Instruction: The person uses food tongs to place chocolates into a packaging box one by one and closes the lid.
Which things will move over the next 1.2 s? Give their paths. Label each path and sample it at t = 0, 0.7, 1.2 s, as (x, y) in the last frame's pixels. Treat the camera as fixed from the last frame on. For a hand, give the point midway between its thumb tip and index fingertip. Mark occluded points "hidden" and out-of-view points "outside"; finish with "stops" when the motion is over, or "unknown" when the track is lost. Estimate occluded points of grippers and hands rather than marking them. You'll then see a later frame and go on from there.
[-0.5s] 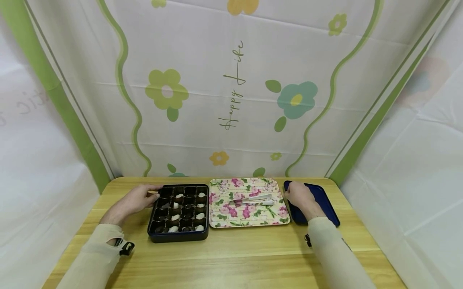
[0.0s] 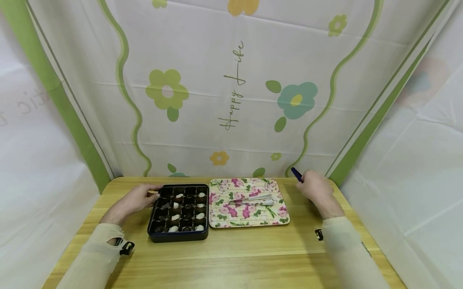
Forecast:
dark blue square box lid: (307, 183) (298, 173) hidden
right hand: (303, 188) (309, 169) unknown

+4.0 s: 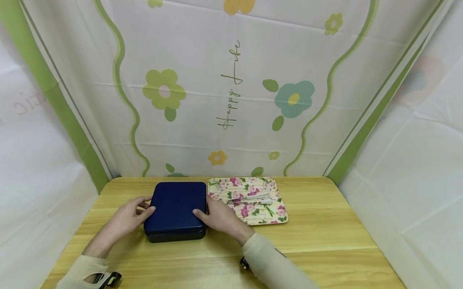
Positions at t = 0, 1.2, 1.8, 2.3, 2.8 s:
left hand: (150, 204) (156, 188) (158, 188) (149, 179) unknown
right hand: (197, 205) (201, 188) (203, 189) (255, 172) unknown

